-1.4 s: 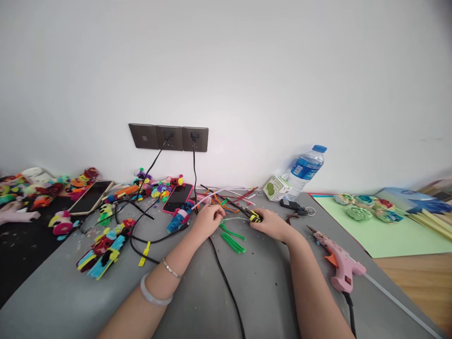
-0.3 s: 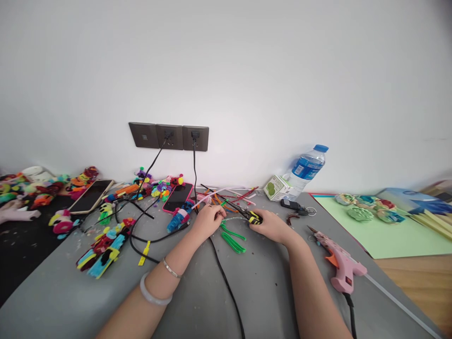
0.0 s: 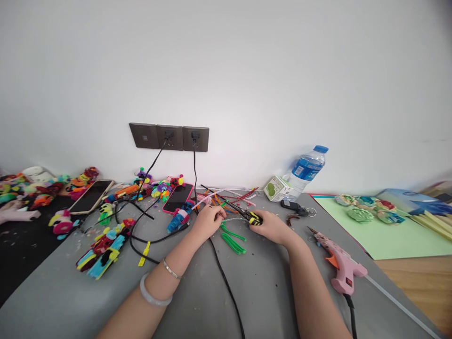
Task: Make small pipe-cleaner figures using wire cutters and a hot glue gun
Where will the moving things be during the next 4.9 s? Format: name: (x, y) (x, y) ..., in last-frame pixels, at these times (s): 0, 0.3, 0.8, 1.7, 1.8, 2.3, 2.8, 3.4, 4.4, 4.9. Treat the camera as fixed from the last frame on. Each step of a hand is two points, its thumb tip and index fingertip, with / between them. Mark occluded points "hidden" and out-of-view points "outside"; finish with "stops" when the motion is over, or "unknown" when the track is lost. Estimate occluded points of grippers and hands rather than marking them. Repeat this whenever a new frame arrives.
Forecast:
left hand: (218, 216)/(226, 218) (218, 216)/(226, 218) (218, 216)/(226, 218) (218, 216)/(227, 219) (218, 216)/(226, 219) (218, 217)/(227, 219) (218, 217)/(226, 219) (218, 217)/(227, 219) (215, 214)/(221, 215) (220, 211)/(222, 209)

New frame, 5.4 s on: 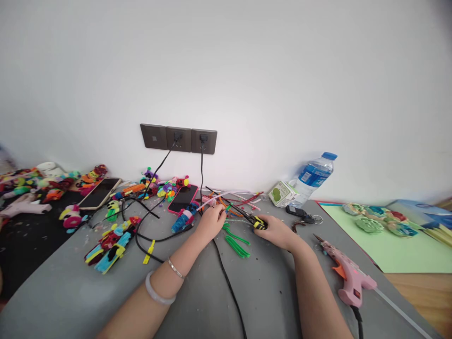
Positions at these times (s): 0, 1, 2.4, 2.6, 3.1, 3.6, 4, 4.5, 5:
left hand: (223, 212)/(227, 215) (224, 213)/(229, 211) (221, 209)/(226, 215) (221, 210)/(226, 215) (222, 210)/(226, 215) (221, 208)/(225, 212) (223, 209)/(227, 213) (225, 211)/(229, 215) (219, 207)/(226, 205)

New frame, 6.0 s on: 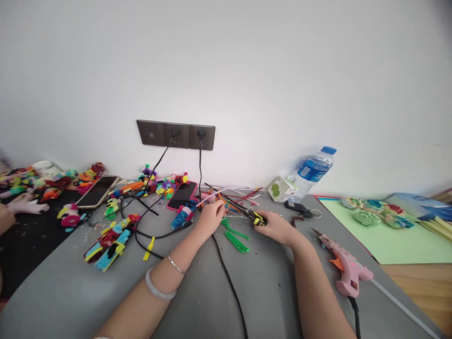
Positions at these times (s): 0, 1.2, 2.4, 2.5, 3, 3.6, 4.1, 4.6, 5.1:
left hand: (223, 207)/(224, 214) (224, 209)/(222, 218) (223, 208)/(225, 207) (222, 207)/(224, 206) (221, 205)/(224, 203) (223, 208)/(225, 206) (218, 207)/(222, 205) (217, 213)/(226, 208) (218, 207)/(221, 207)

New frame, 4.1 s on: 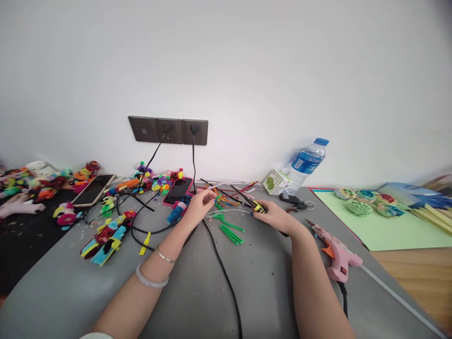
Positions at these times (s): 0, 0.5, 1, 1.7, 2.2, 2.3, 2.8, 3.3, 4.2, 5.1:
left hand: (213, 201)/(217, 199) (212, 207)/(221, 203) (213, 202)/(216, 201) (218, 203)/(217, 203) (219, 204)/(218, 204) (218, 205)/(219, 204) (221, 206)/(220, 205) (219, 205)/(219, 200) stops
right hand: (255, 214)/(251, 212) (252, 216)/(246, 209) (251, 217)/(246, 210) (251, 221)/(248, 217) stops

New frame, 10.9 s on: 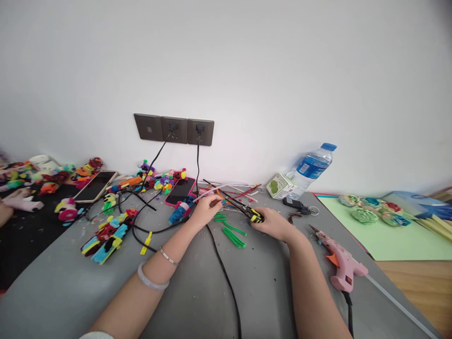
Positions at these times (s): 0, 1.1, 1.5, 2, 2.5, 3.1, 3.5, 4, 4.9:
yellow and black scissors: (254, 215) (253, 215) (253, 215) (257, 202) (259, 198) (256, 202) (254, 205) (259, 205) (259, 205)
short green pipe cleaner piece: (225, 202) (224, 202) (223, 203) (224, 202) (219, 211) (219, 216) stops
longer green pipe cleaner piece: (234, 229) (234, 229) (234, 229) (234, 229) (234, 229) (238, 218) (227, 201) (230, 208) (233, 201)
left hand: (221, 203)/(225, 203) (221, 205)/(224, 204) (220, 205)/(224, 205) (220, 204)/(224, 202) (219, 207)/(224, 208) (230, 217)/(233, 220) (215, 201)/(219, 201) (224, 206)/(226, 207) (220, 206)/(222, 205)
right hand: (253, 223)/(254, 223) (253, 224)/(253, 223) (251, 224)/(251, 221) (252, 210)/(254, 205) (256, 205)/(261, 192) (251, 208)/(255, 194) (253, 203)/(252, 198) (233, 209)/(228, 208) (241, 202)/(239, 204)

